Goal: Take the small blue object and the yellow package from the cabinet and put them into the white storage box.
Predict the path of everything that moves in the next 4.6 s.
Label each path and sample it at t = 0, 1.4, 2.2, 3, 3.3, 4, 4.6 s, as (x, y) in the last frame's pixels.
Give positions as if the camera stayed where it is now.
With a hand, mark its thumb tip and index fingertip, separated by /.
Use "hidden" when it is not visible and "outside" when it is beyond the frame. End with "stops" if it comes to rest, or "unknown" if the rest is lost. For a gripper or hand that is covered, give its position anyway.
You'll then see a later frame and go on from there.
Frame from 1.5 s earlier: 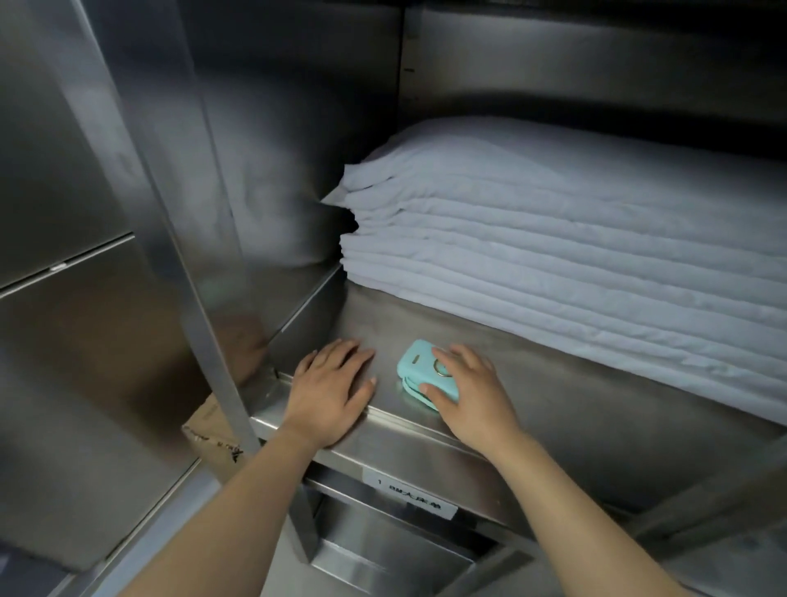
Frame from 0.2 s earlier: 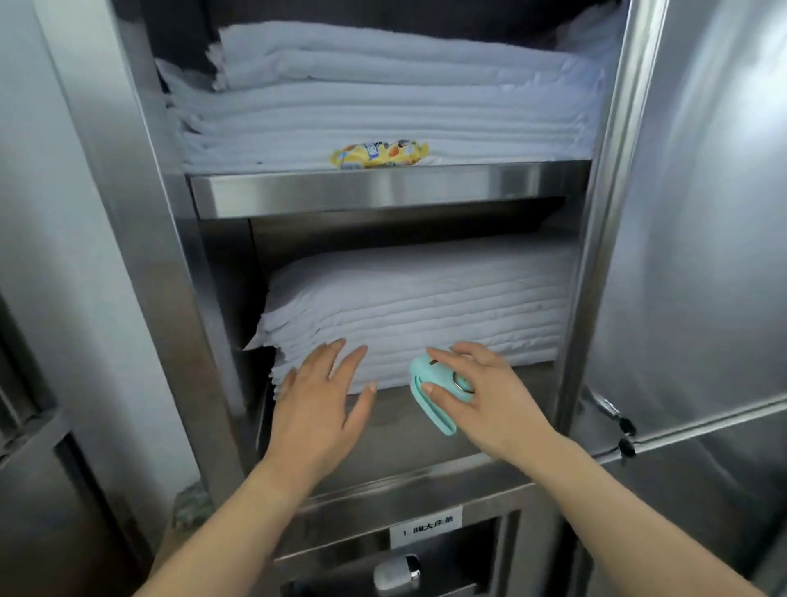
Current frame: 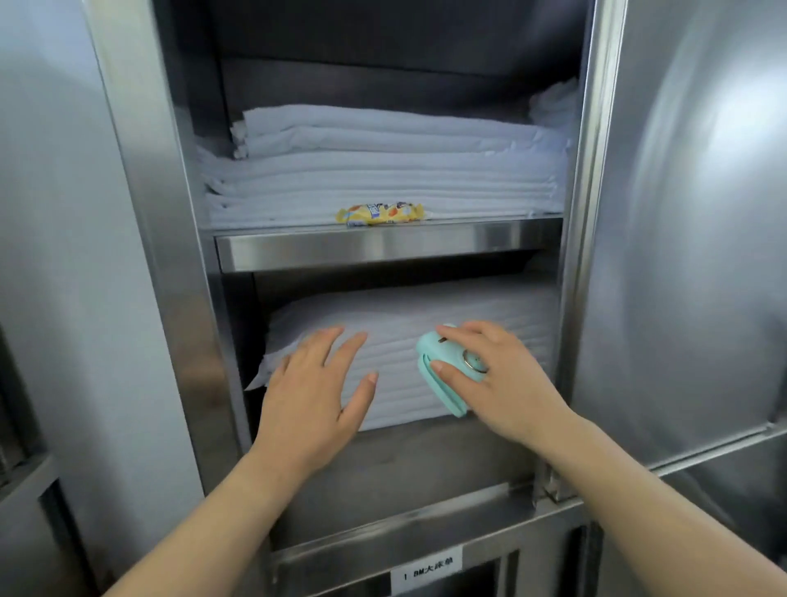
small light-blue device with strap: (451, 362) (476, 212) (441, 263) outside outside hidden hidden
yellow snack package: (380, 214) (408, 213) (341, 252) outside outside hidden hidden
left hand: (372, 373)/(360, 337) (419, 205)/(412, 202) (359, 251)/(349, 233) outside outside unknown
right hand: (435, 364)/(434, 327) (463, 209)/(455, 176) (424, 265)/(422, 227) outside outside unknown

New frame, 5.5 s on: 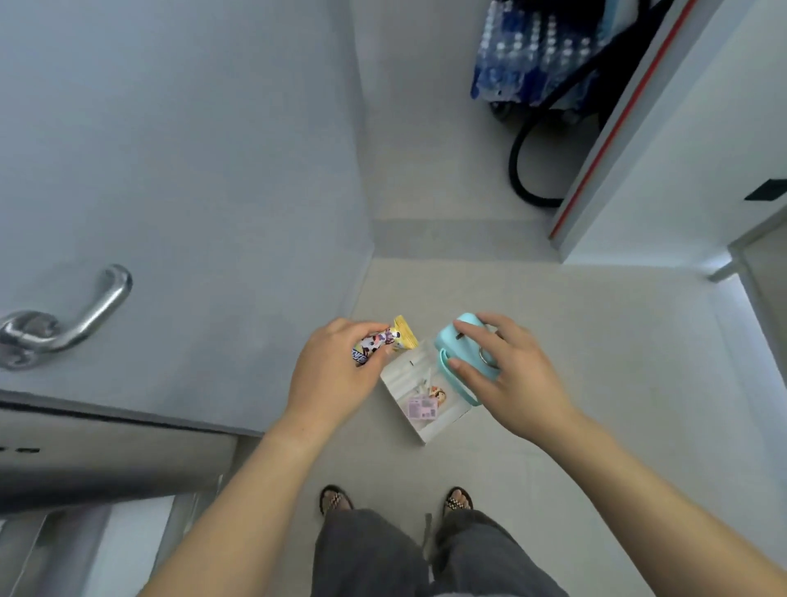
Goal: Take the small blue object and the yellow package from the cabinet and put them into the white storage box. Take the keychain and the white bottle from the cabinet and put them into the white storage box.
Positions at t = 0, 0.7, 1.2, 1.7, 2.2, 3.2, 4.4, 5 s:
small light-blue device with strap: (469, 350) (468, 318) (453, 366) (447, 378) (432, 376) (413, 379) (413, 379) hidden
yellow snack package: (382, 341) (414, 302) (421, 365) (416, 368) (419, 368) (419, 368) (419, 368) hidden
left hand: (385, 345)/(389, 327) (417, 300)/(421, 292) (426, 366)/(427, 361) (419, 373)/(419, 362) (404, 362)/(406, 350) (404, 359)/(405, 344) (659, 338)/(706, 297) outside
right hand: (453, 362)/(456, 329) (455, 323)/(465, 308) (446, 366)/(454, 356) (440, 378)/(450, 368) (425, 380)/(433, 368) (423, 376)/(434, 360) (684, 419)/outside outside

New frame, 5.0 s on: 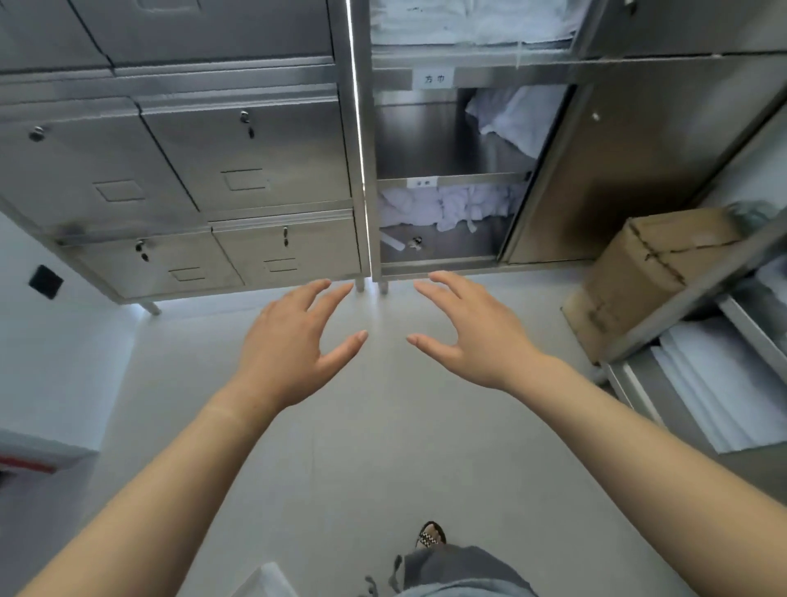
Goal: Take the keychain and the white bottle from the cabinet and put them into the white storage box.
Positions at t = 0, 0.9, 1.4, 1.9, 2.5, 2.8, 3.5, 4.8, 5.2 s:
keychain with figure and yellow charm: (414, 244) (414, 244) (414, 244) (414, 244) (414, 244) (414, 244) (421, 246) (431, 257) (447, 248)
left hand: (361, 332)/(346, 285) (425, 154)/(425, 143) (473, 133)/(465, 125) (490, 139)/(477, 139) (447, 230)/(440, 226) (437, 250)/(433, 244) (428, 247)/(424, 242) (436, 253)/(435, 248) (455, 240)/(454, 236)
right hand: (409, 332)/(415, 277) (452, 166)/(464, 149) (500, 139)/(505, 126) (516, 144)/(517, 135) (462, 234)/(464, 224) (447, 256)/(448, 246) (438, 256)/(441, 251) (453, 258)/(454, 247) (474, 245)/(477, 237)

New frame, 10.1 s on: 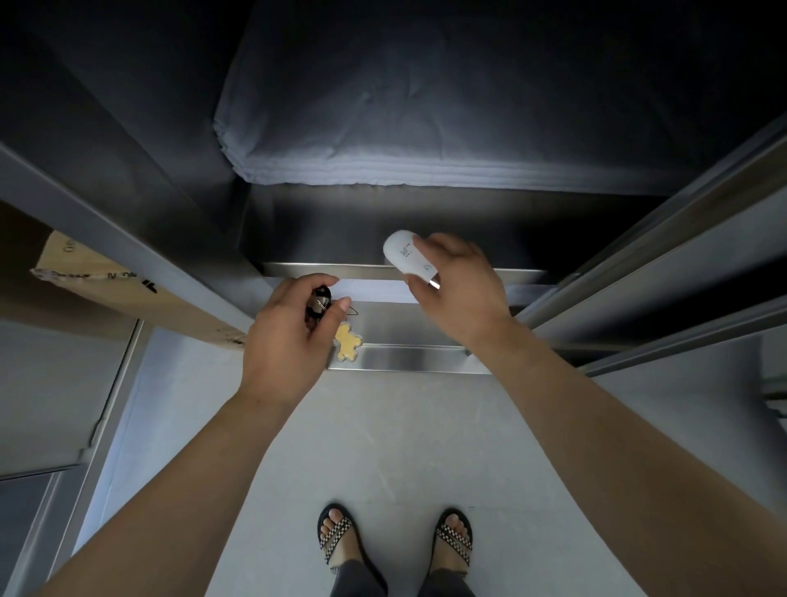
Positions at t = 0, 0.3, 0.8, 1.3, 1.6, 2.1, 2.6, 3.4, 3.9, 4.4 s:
keychain with figure and yellow charm: (327, 310) (332, 336) (468, 593) hidden hidden hidden hidden hidden hidden hidden
white bottle with silver cap: (414, 257) (455, 314) outside hidden hidden hidden hidden hidden hidden hidden
left hand: (341, 297)/(334, 281) (349, 324)/(341, 300) outside/(586, 569) unknown
right hand: (412, 273)/(417, 233) (448, 334)/(460, 284) outside unknown

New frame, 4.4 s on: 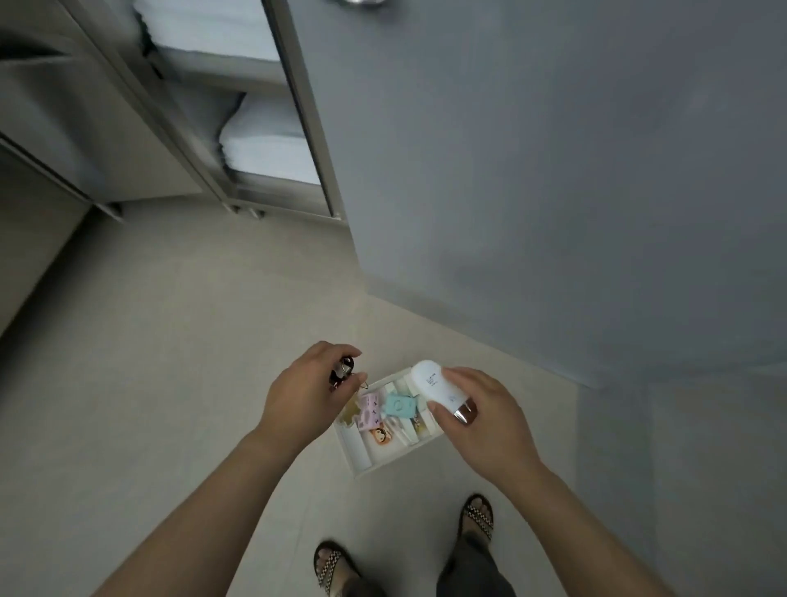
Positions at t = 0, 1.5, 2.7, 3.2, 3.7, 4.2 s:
keychain with figure and yellow charm: (344, 374) (380, 426) (380, 445) stops
white bottle with silver cap: (444, 391) (410, 407) (392, 409) (388, 416) stops
white storage box: (389, 421) (389, 421) (389, 421) (389, 421) (386, 421) (379, 396)
left hand: (362, 374)/(358, 354) (386, 431)/(384, 416) (345, 433)/(330, 414) (346, 433)/(329, 414) (352, 433)/(330, 414) (340, 410)/(323, 392)
right hand: (433, 404)/(440, 369) (409, 417)/(408, 399) (391, 416)/(389, 400) (398, 406)/(396, 386) (415, 412)/(420, 387) (410, 386)/(412, 367)

